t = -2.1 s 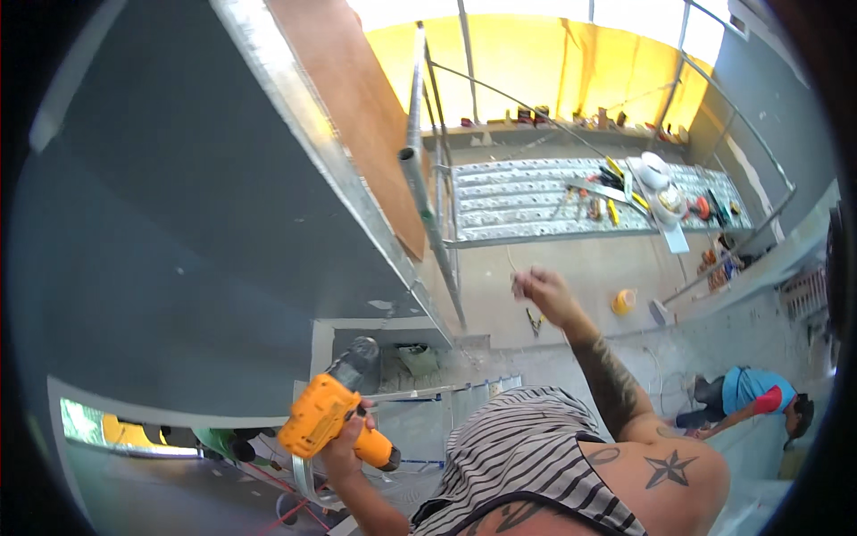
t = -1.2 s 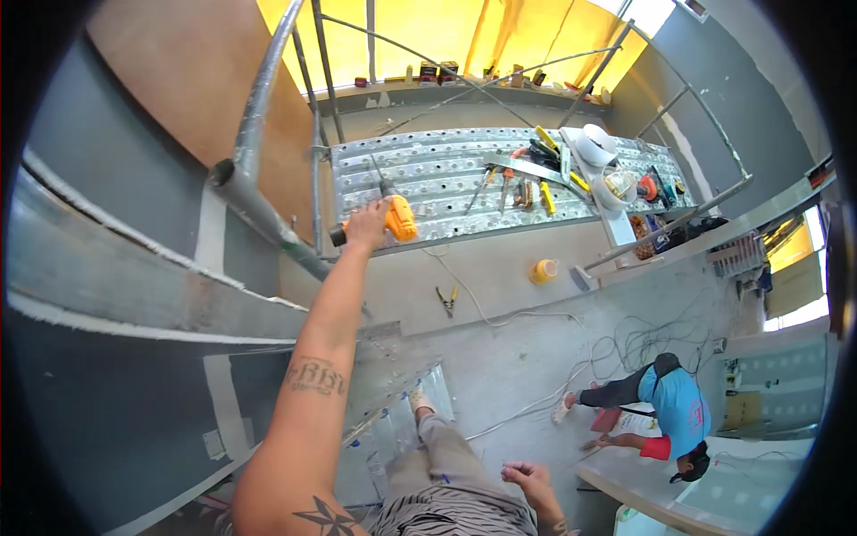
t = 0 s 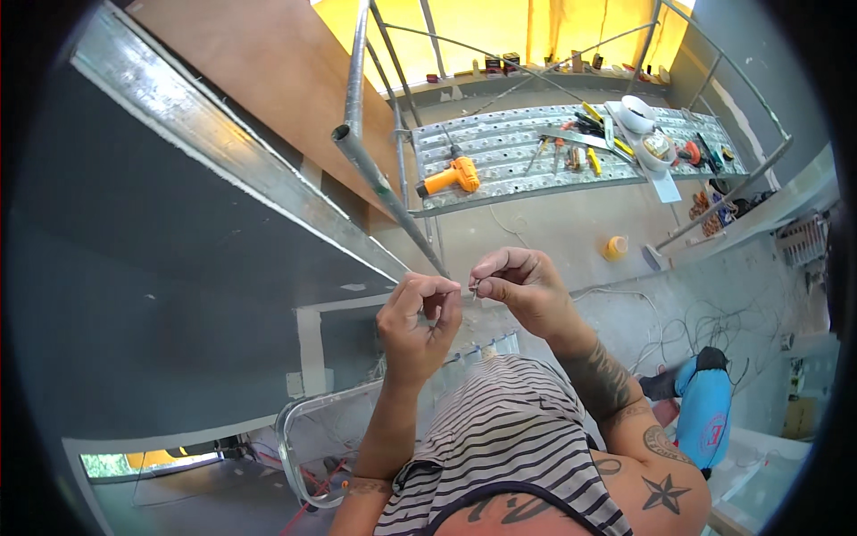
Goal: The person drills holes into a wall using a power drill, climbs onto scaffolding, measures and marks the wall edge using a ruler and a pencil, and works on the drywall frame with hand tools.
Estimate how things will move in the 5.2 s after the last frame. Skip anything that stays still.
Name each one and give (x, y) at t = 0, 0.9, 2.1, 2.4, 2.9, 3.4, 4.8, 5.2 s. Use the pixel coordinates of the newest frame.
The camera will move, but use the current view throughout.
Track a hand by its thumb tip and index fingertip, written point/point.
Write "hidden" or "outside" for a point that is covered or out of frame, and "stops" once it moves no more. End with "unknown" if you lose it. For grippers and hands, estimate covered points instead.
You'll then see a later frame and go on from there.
small black screw: (470, 287) hidden (426, 310) (429, 319) (413, 319) (396, 325) hidden hidden
left hand: (455, 288)/(450, 284) (432, 325)/(424, 328) (420, 318)/(411, 313) (422, 331)/(413, 328) (400, 319)/(389, 295) (383, 312)/(385, 323) (271, 416)/(271, 417) (271, 401)/(267, 405)
right hand: (484, 283)/(476, 267) (448, 316)/(444, 311) (431, 306)/(429, 301) (437, 315)/(436, 310) (424, 317)/(425, 314) (447, 322)/(449, 326) (480, 308)/(481, 317) (559, 217)/(561, 220)

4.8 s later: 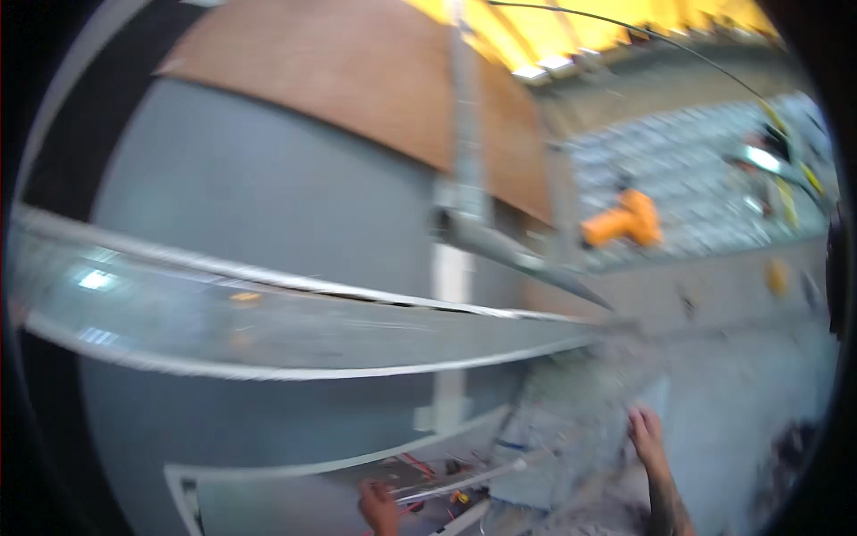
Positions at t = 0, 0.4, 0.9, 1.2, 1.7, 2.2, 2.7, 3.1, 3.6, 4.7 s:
orange cordless drill: (632, 218) (632, 218) (632, 218) (632, 218) (632, 218) (646, 219) (656, 224) (634, 429) (545, 500) (558, 513)
left hand: (378, 480)/(377, 480) (379, 473)/(375, 473) (378, 471)/(376, 473) (378, 469)/(376, 470) (378, 467)/(375, 468) (383, 473)/(382, 473) (378, 475)/(379, 472) (414, 466)/(414, 460) (387, 499)/(384, 492) (388, 503)/(397, 499)
right hand: (634, 411)/(632, 420) (757, 345)/(756, 345) unknown

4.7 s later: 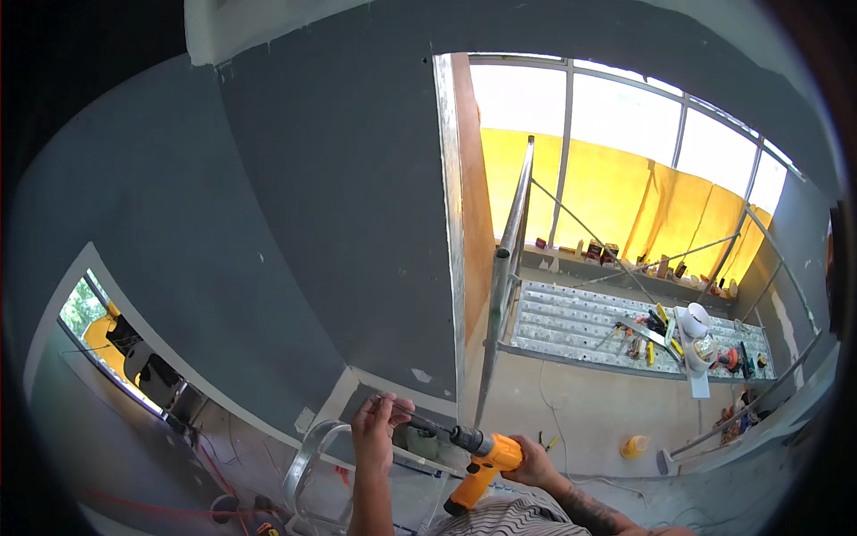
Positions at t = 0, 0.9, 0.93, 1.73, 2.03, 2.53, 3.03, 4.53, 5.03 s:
orange cordless drill: (493, 454) (422, 366) (411, 376) (437, 508) (418, 488) (368, 489) (330, 434) (362, 370) (365, 374)
small black screw: (380, 401) hidden hidden hidden (497, 398) (436, 332) (412, 246) (451, 249) (453, 248)
left hand: (385, 396)/(393, 395) (415, 390)/(395, 350) (410, 396)/(386, 359) (453, 507)/(442, 483) (440, 489)/(419, 462) (389, 491)/(383, 467) (356, 433)/(332, 398) (389, 372)/(362, 332) (393, 373)/(369, 332)
right hand: (501, 468)/(506, 439) (448, 400)/(463, 358) (448, 414)/(457, 367) (506, 408)/(495, 403) (502, 379)/(493, 373) (460, 158)/(491, 112) (445, 218)/(476, 153) (455, 261)/(461, 226) (458, 255)/(458, 227)

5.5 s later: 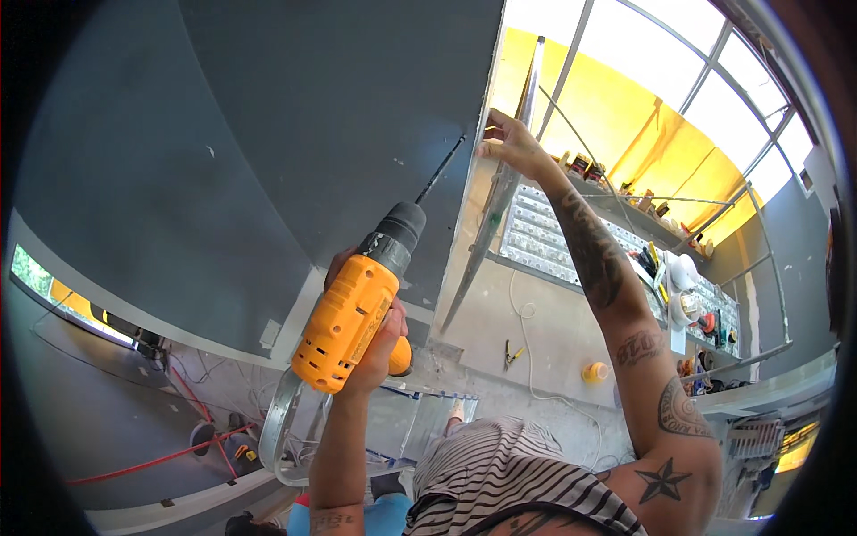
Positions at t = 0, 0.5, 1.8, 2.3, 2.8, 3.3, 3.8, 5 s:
orange cordless drill: (352, 314) (364, 317) (383, 309) (389, 305) (428, 314) (400, 442) (417, 460) (523, 326)
left hand: (395, 313)/(365, 258) (407, 315)/(372, 260) (420, 310)/(409, 278) (419, 303)/(407, 275) (403, 307)/(400, 282) (406, 454)/(395, 423) (419, 472)/(416, 445) (510, 343)/(504, 308)
right hand: (474, 150)/(471, 118) (474, 149)/(473, 121) (471, 148)/(472, 117) (470, 144)/(473, 119) (468, 148)/(476, 118) (528, 294)/(530, 298) (542, 346)/(543, 348) (650, 306)/(652, 303)

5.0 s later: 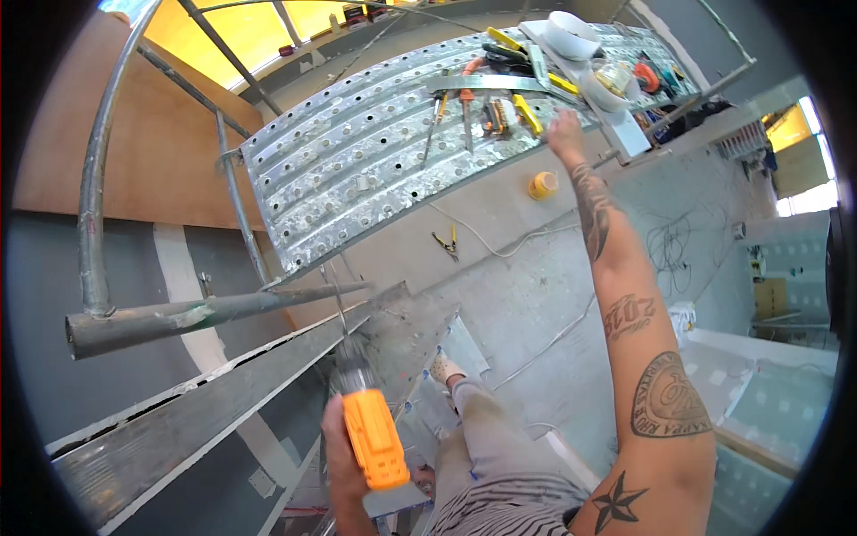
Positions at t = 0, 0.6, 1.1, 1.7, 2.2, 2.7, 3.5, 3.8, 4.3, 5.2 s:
orange cordless drill: (371, 429) (383, 162) (435, 76) stops
left hand: (385, 431)/(339, 388) (336, 202)/(351, 156) (491, 45)/(494, 31) (556, 45)/(556, 46) (565, 30)/(561, 30) (565, 29)/(561, 27) (564, 37)/(560, 31) (512, 82)/(511, 74) (344, 222)/(342, 229) (446, 309)/(438, 301)
right hand: (553, 115)/(553, 108) (544, 100)/(546, 103) (542, 109)/(545, 110) (540, 110)/(543, 110) (539, 108)/(543, 108) (538, 107)/(542, 107) (531, 108)/(535, 109) (544, 108)/(548, 108) (544, 98)/(548, 102) (489, 361)/(488, 366)

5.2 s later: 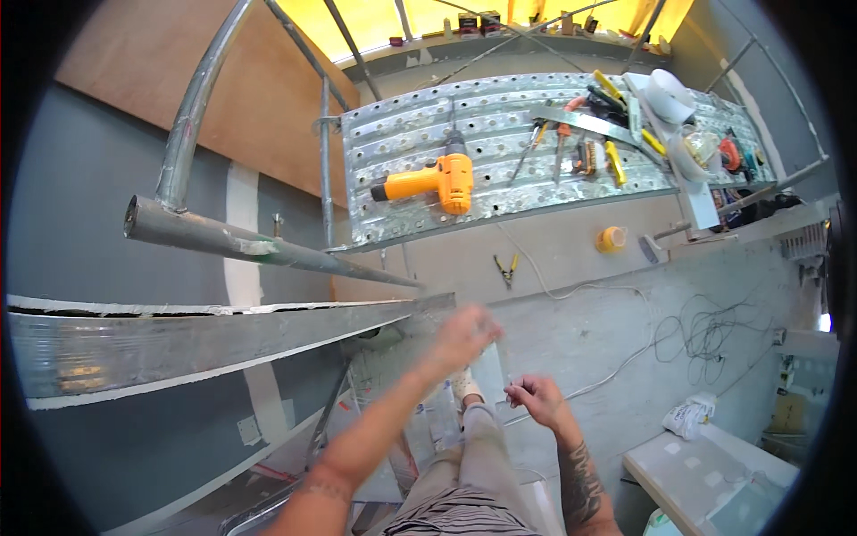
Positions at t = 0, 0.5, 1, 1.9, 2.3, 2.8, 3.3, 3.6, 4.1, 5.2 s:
orange cordless drill: (445, 180) (466, 208) (380, 494) outside hidden hidden hidden hidden hidden hidden
small black screw: (510, 390) (491, 366) (463, 332) (82, 470) hidden hidden hidden hidden hidden hidden
left hand: (496, 323)/(491, 314) (455, 224)/(452, 174) (412, 484)/(375, 462) outside unknown
right hand: (517, 387)/(514, 392) (542, 431)/(536, 434) (477, 311)/(467, 312) unknown

